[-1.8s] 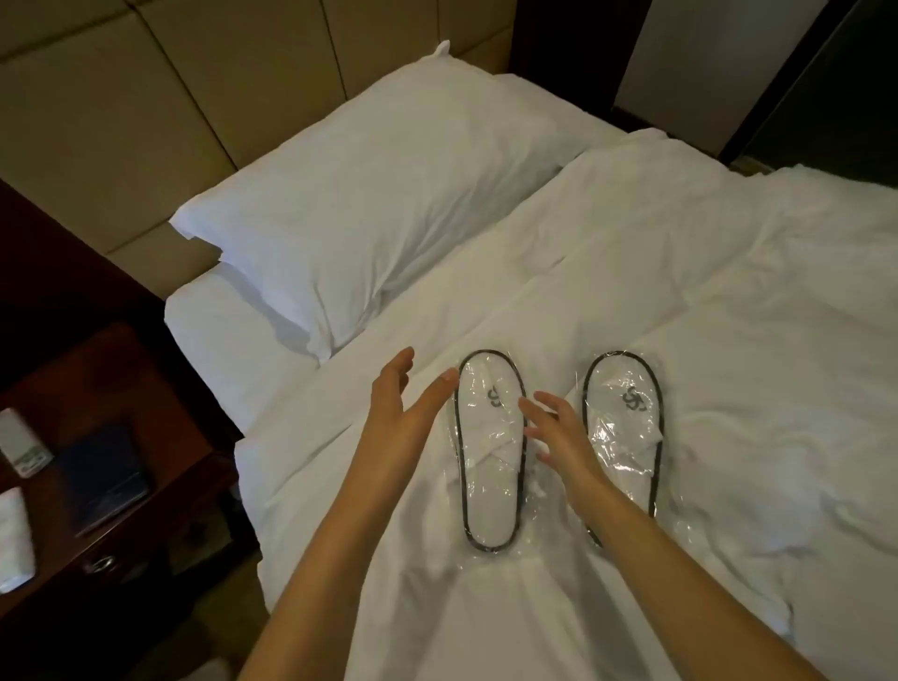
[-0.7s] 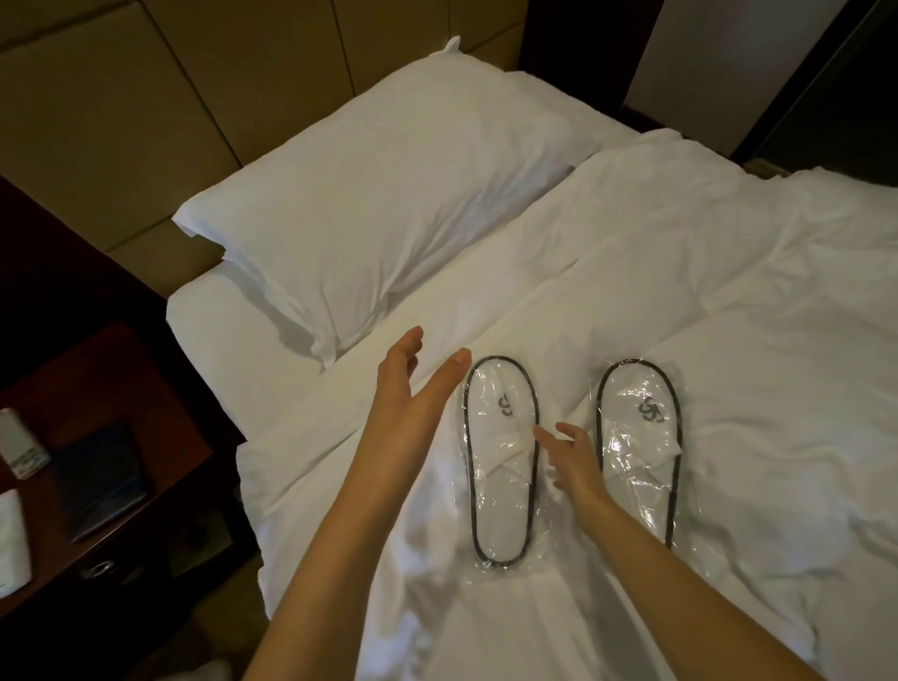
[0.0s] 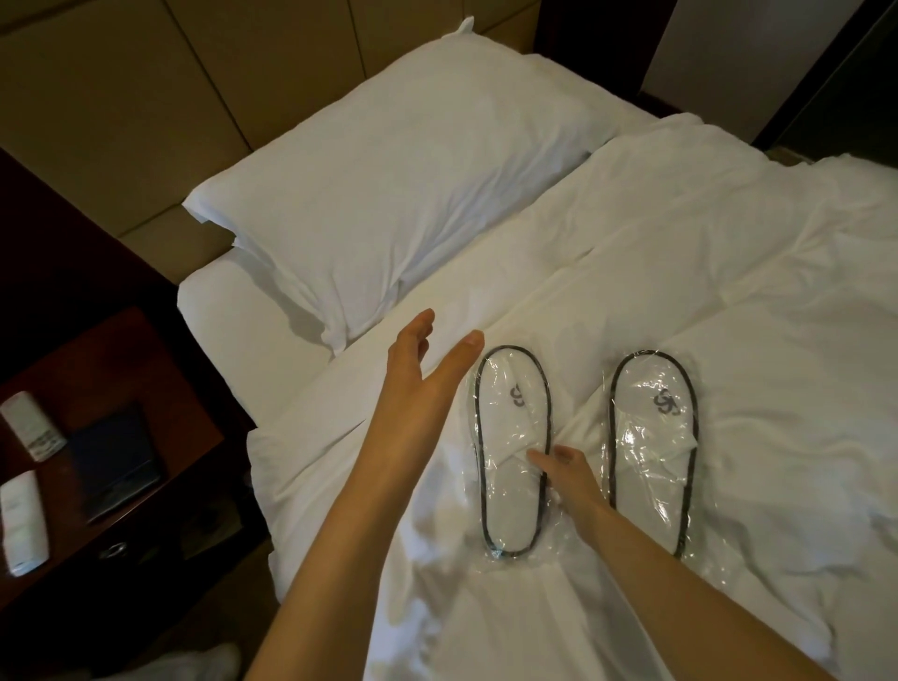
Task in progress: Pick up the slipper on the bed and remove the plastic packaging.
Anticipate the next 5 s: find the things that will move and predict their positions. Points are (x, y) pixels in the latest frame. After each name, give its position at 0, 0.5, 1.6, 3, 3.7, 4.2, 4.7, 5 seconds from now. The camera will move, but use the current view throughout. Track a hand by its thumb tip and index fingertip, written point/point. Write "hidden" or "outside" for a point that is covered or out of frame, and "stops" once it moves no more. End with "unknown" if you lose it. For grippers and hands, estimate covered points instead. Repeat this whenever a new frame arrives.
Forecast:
white slippers with dark trim: (512, 451) (511, 452) (536, 465) (792, 621) (831, 631) (854, 470) outside (877, 435)
clear plastic wrapper: (512, 454) (511, 455) (536, 468) (791, 629) (829, 623) (856, 467) hidden (889, 428)
left hand: (475, 330)/(433, 297) (468, 328)/(426, 294) (487, 315)/(437, 268) (592, 321)/(462, 237) (723, 386)/(652, 321) (805, 247)/(626, 152) outside/(801, 69) unknown
right hand: (526, 449)/(541, 448) (514, 453)/(525, 454) (544, 469)/(550, 468) (806, 636)/(731, 516) (820, 609)/(720, 486) (751, 451)/outside (658, 398)/(894, 43) (866, 212)/(882, 86)

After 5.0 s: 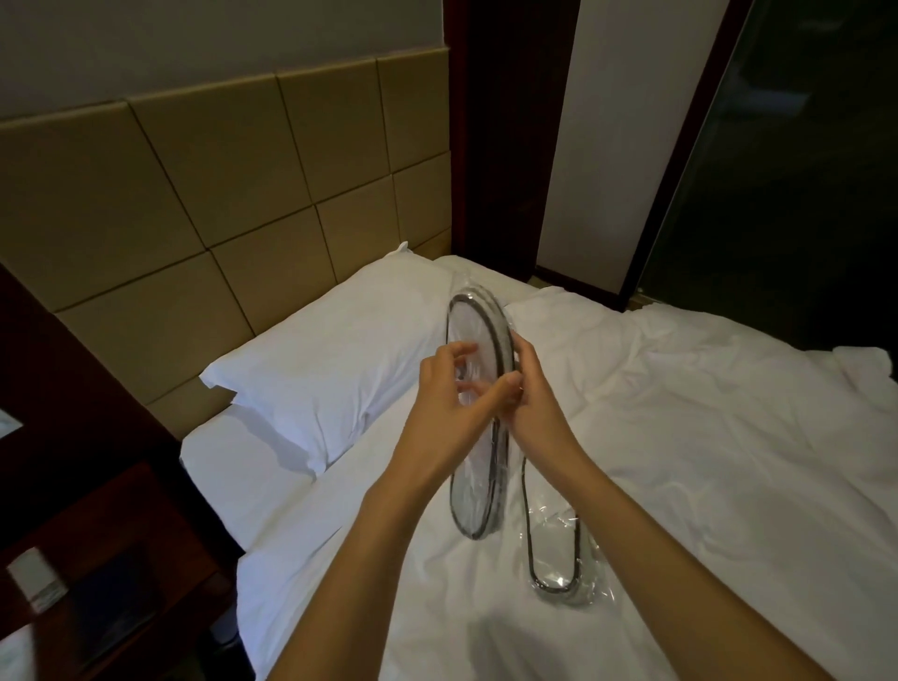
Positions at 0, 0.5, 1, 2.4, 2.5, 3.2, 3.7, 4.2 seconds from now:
white slippers with dark trim: (480, 411) (501, 390) (520, 385) (533, 406) (516, 415) (483, 404) (503, 368) (522, 364)
clear plastic wrapper: (480, 409) (501, 388) (520, 382) (529, 406) (513, 415) (487, 405) (507, 369) (526, 366)
left hand: (512, 370)/(480, 337) (432, 368)/(423, 344) (441, 414)/(445, 415) (447, 373)/(456, 390) (446, 367)/(453, 384) (499, 412)/(500, 418) (432, 432)/(434, 438) (440, 449)/(441, 457)
right hand: (475, 362)/(490, 329) (535, 328)/(533, 316) (562, 322)/(551, 321) (578, 384)/(553, 387) (554, 402)/(539, 419) (480, 412)/(464, 409) (514, 402)/(510, 369) (532, 404)/(528, 372)

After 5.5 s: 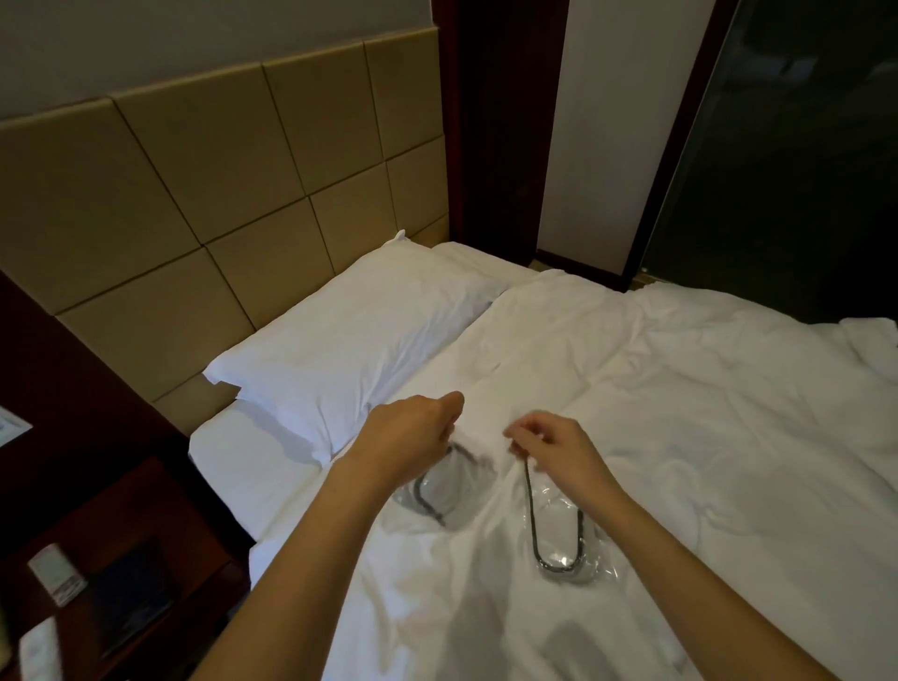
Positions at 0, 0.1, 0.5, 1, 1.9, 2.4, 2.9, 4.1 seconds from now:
white slippers with dark trim: (443, 477) (437, 496) (467, 484) (505, 489) (526, 455) (537, 450) (546, 446) (567, 443)
clear plastic wrapper: (443, 477) (437, 496) (464, 484) (503, 489) (526, 455) (537, 450) (545, 446) (567, 443)
left hand: (444, 415)/(440, 418) (450, 424)/(446, 425) (452, 424)/(451, 428) (467, 431)/(473, 437) (477, 396)/(474, 394) (485, 393)/(486, 394) (475, 403)/(480, 401) (492, 428)/(499, 398)
right hand: (513, 429)/(503, 435) (499, 418)/(485, 413) (462, 438)/(459, 443) (478, 426)/(481, 437) (474, 388)/(477, 402) (488, 375)/(489, 391) (471, 376)/(471, 395) (496, 371)/(494, 392)

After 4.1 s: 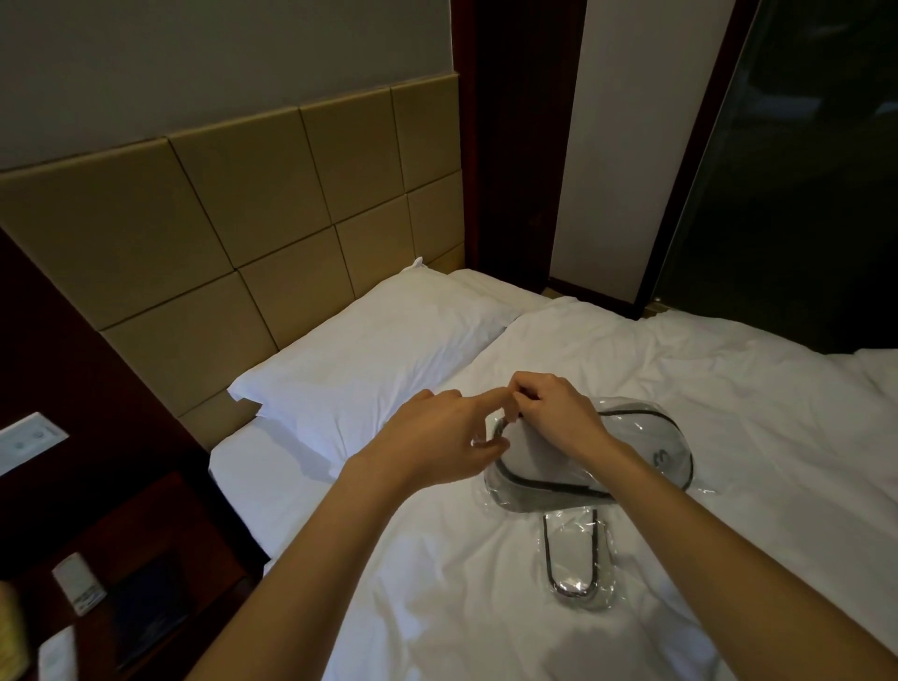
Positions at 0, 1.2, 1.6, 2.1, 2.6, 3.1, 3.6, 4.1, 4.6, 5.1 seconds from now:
white slippers with dark trim: (582, 458) (590, 456) (596, 462) (585, 455) (591, 464) (585, 459) (584, 461) (576, 459) (562, 443) (543, 412)
clear plastic wrapper: (582, 458) (590, 456) (594, 462) (582, 455) (587, 464) (581, 459) (580, 461) (575, 457) (562, 441) (543, 409)
left hand: (512, 441)/(518, 413) (507, 448)/(499, 448) (508, 473)/(509, 468) (514, 447)/(509, 410) (503, 474)/(512, 473) (475, 433)/(491, 449) (477, 408)/(489, 421) (503, 419)/(507, 410) (506, 427)/(519, 414) (499, 393)/(507, 385)
right hand: (514, 390)/(512, 409) (514, 382)/(514, 400) (530, 383)/(530, 400) (528, 375)/(528, 391) (536, 380)/(537, 396) (540, 375)/(540, 391) (546, 382)/(547, 397) (535, 381)/(536, 397) (520, 368)/(522, 384) (502, 344)/(506, 356)

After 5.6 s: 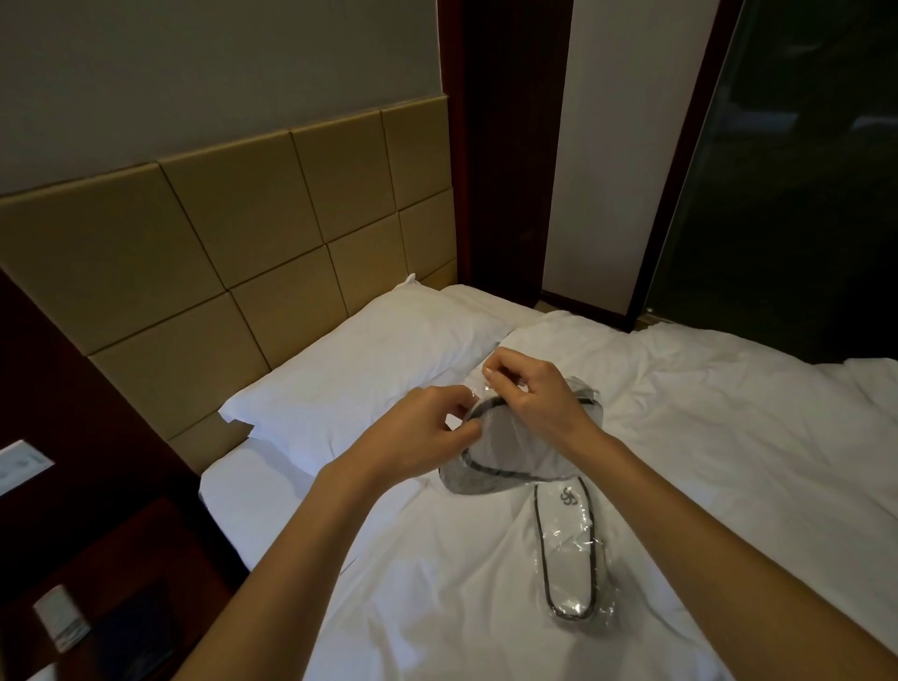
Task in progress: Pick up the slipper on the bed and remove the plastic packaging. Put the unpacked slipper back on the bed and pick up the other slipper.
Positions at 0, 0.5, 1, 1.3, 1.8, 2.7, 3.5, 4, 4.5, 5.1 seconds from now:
white slippers with dark trim: (519, 441) (512, 443) (506, 451) (500, 443) (479, 392) (495, 397) (493, 413) (485, 428) (448, 421) (402, 394)
clear plastic wrapper: (519, 438) (512, 438) (506, 447) (500, 439) (476, 385) (495, 389) (503, 407) (522, 416) (558, 408) (595, 409)
left hand: (480, 416)/(488, 419) (478, 429)/(484, 420) (474, 451)/(482, 431) (461, 445)/(472, 416) (429, 409)/(435, 387) (439, 421)/(445, 397) (427, 420)/(434, 394) (402, 429)/(412, 402) (351, 416)/(365, 387) (308, 397)/(317, 366)
right hand: (482, 370)/(487, 380) (474, 375)/(477, 386) (467, 382)/(469, 395) (460, 378)/(458, 388) (568, 339)/(580, 314) (583, 360)/(565, 364) (602, 378)/(595, 382) (624, 391)/(612, 389) (655, 408)/(646, 401) (685, 441)/(664, 426)

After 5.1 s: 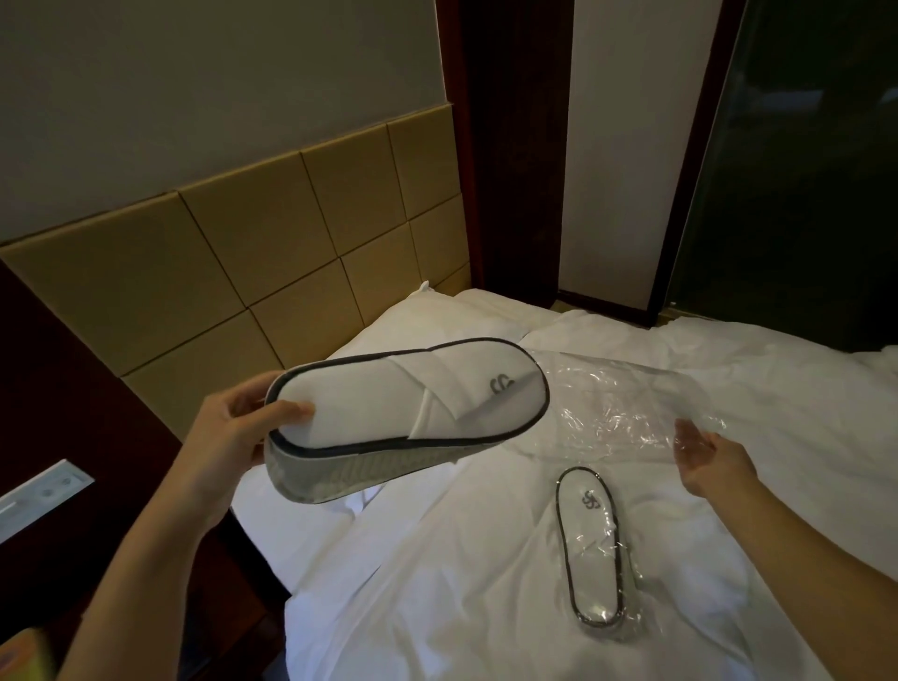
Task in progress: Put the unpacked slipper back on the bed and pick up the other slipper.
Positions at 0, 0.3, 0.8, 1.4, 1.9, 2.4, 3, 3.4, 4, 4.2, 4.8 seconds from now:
white slippers with dark trim: (408, 407) (416, 393) (437, 383) (462, 407) (468, 428) (448, 427) (446, 427) (465, 468) (483, 548) (487, 556) (499, 566)
clear plastic wrapper: (612, 410) (603, 416) (590, 424) (575, 433) (560, 436) (538, 423) (533, 428) stops
left hand: (317, 414)/(325, 383) (323, 407)/(333, 379) (369, 417)/(372, 399) (424, 462)/(421, 446) (436, 486)/(432, 466) (422, 483)/(415, 463) (424, 483)/(418, 466) (449, 519)/(444, 506) (480, 600)/(471, 593) (487, 608)/(477, 604) (503, 641)/(495, 636)

